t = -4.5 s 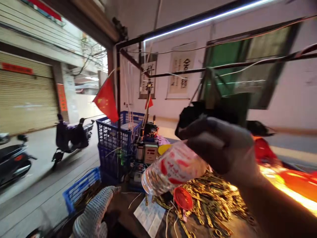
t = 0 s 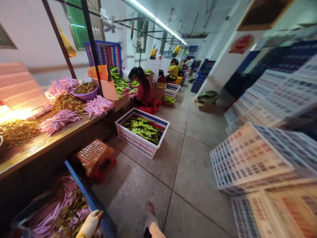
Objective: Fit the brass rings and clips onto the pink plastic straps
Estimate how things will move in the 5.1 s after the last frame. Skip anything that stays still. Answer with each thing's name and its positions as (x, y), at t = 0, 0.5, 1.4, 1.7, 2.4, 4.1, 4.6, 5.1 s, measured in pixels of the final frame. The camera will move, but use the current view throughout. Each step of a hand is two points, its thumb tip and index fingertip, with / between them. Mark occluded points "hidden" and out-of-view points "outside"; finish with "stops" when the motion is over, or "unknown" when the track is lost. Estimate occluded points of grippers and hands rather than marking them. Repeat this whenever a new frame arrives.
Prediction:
white crate of green plastic pieces: (142, 132) (145, 124) (126, 114) stops
small bunch of pink plastic straps: (58, 121) (58, 121) (58, 121) (58, 121) (58, 121) (65, 118) (65, 121) (66, 124)

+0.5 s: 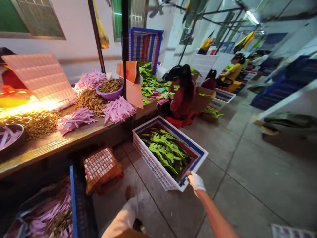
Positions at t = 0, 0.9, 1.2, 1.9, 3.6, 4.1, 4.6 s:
white crate of green plastic pieces: (168, 153) (147, 125) stops
right hand: (181, 169)/(181, 171) (112, 127)/(110, 128) (100, 127)/(99, 128) (100, 128)/(100, 127) (101, 108)/(101, 110) (107, 99)/(107, 99) (98, 109)/(98, 107)

